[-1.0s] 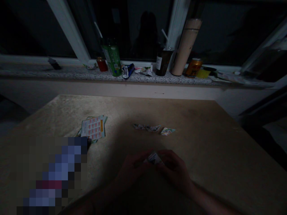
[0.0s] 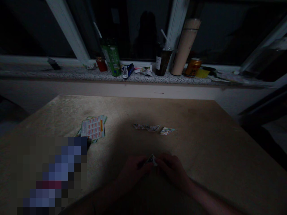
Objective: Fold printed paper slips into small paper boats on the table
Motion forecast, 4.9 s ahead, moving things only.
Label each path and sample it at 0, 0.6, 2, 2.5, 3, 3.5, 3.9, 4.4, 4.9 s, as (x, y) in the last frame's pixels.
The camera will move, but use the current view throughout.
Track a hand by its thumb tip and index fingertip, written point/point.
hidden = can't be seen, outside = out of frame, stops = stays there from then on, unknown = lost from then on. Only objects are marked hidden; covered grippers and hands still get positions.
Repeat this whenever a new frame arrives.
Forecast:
folded printed paper slip: (152, 161) (154, 164) (154, 163) (154, 165) (150, 167) (151, 159) (150, 158) (155, 158) (157, 158)
left hand: (153, 163)/(151, 170) (155, 166)/(150, 176) (155, 167)/(151, 180) (156, 168)/(151, 181) (157, 171)/(150, 183) (152, 161)/(150, 174) (151, 158)/(149, 171) (148, 157)/(144, 170) (150, 161)/(145, 171)

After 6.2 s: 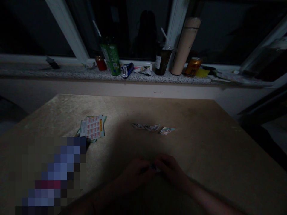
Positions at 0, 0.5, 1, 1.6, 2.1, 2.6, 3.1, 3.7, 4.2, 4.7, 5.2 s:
folded printed paper slip: (155, 168) (151, 172) (153, 161) (154, 161) (155, 161) (154, 160) (152, 157) (149, 158) (149, 157) (149, 158) (152, 169)
left hand: (154, 170)/(148, 179) (158, 178)/(155, 182) (153, 166)/(147, 178) (154, 169)/(151, 148) (152, 170)/(154, 156) (154, 168)/(158, 156) (152, 165)/(156, 157) (147, 159)/(152, 166) (154, 170)/(152, 167) (155, 166)/(156, 167) (156, 177)/(156, 183)
right hand: (154, 161)/(157, 169) (153, 165)/(154, 178) (155, 164)/(151, 181) (156, 161)/(167, 171) (154, 168)/(161, 173) (155, 165)/(152, 156) (159, 164)/(154, 156) (157, 167)/(152, 159) (154, 170)/(148, 162) (161, 162)/(158, 157) (155, 165)/(156, 178)

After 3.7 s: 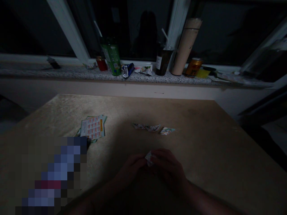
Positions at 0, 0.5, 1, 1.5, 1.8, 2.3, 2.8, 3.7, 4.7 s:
folded printed paper slip: (149, 159) (149, 158) (150, 158) (153, 169) (154, 169) (153, 172) (153, 170) (158, 172) (155, 164)
left hand: (148, 159)/(152, 166) (155, 171)/(153, 168) (155, 167)/(157, 167) (157, 177)/(156, 183) (156, 176)/(154, 189) (157, 178)/(155, 192) (157, 171)/(153, 186) (156, 173)/(152, 187) (156, 168)/(153, 181)
right hand: (158, 167)/(152, 160) (154, 171)/(148, 162) (162, 163)/(159, 157) (155, 166)/(156, 178) (155, 163)/(159, 177) (152, 167)/(155, 180) (153, 163)/(154, 178) (152, 165)/(155, 175) (154, 160)/(154, 173)

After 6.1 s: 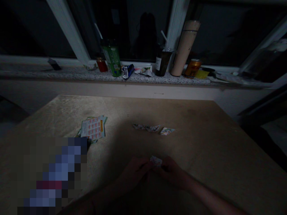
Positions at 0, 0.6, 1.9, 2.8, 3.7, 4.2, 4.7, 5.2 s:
folded printed paper slip: (156, 161) (153, 160) (157, 179) (152, 162) (151, 164) (154, 164) (155, 160) (152, 160)
left hand: (153, 162)/(150, 176) (156, 166)/(154, 176) (156, 173)/(154, 179) (150, 158)/(151, 160) (150, 162)/(152, 164) (149, 159)/(150, 161) (145, 158)/(151, 161) (156, 167)/(147, 161)
right hand: (152, 169)/(157, 179) (154, 162)/(157, 174) (153, 165)/(158, 173) (154, 160)/(154, 162) (153, 165)/(151, 167) (157, 159)/(155, 165) (160, 155)/(159, 161) (160, 156)/(159, 161)

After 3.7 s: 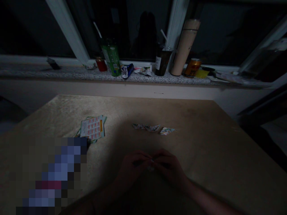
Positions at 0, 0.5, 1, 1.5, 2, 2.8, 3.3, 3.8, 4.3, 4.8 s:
folded printed paper slip: (151, 164) (154, 164) (155, 160) (152, 160) (151, 158) (150, 160) (150, 160) (150, 163) (152, 163) (153, 162)
left hand: (150, 162)/(152, 164) (148, 159)/(150, 161) (145, 158)/(151, 161) (155, 167)/(147, 161) (151, 162)/(141, 161) (150, 160)/(145, 150) (152, 162)/(150, 170) (154, 165)/(151, 173) (155, 167)/(152, 174) (154, 164)/(152, 175)
right hand: (152, 165)/(150, 167) (156, 159)/(155, 165) (160, 155)/(159, 161) (160, 156)/(159, 161) (161, 156)/(162, 162) (153, 163)/(152, 161) (155, 160)/(156, 163) (155, 161)/(154, 172) (154, 164)/(154, 173) (155, 161)/(155, 170)

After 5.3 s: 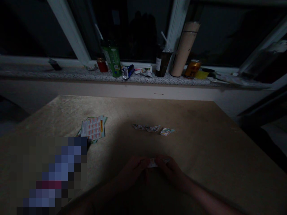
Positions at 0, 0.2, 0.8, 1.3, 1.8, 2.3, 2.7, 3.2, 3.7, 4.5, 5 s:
folded printed paper slip: (153, 162) (153, 162) (155, 163) (154, 165) (153, 161) (152, 160) (153, 160) (155, 159) (154, 160) (153, 156) (152, 158)
left hand: (150, 158)/(151, 174) (149, 157)/(148, 179) (149, 157)/(149, 173) (156, 169)/(152, 176) (153, 163)/(151, 169) (150, 159)/(149, 169) (153, 162)/(151, 166) (147, 154)/(150, 159) (146, 153)/(150, 162) (145, 152)/(151, 150) (148, 158)/(149, 147)
right hand: (156, 159)/(156, 169) (156, 160)/(156, 171) (161, 156)/(159, 167) (157, 164)/(156, 168) (155, 163)/(152, 172) (158, 159)/(156, 167) (158, 158)/(158, 167) (157, 159)/(158, 167) (154, 162)/(154, 168) (164, 154)/(153, 148) (159, 160)/(152, 152)

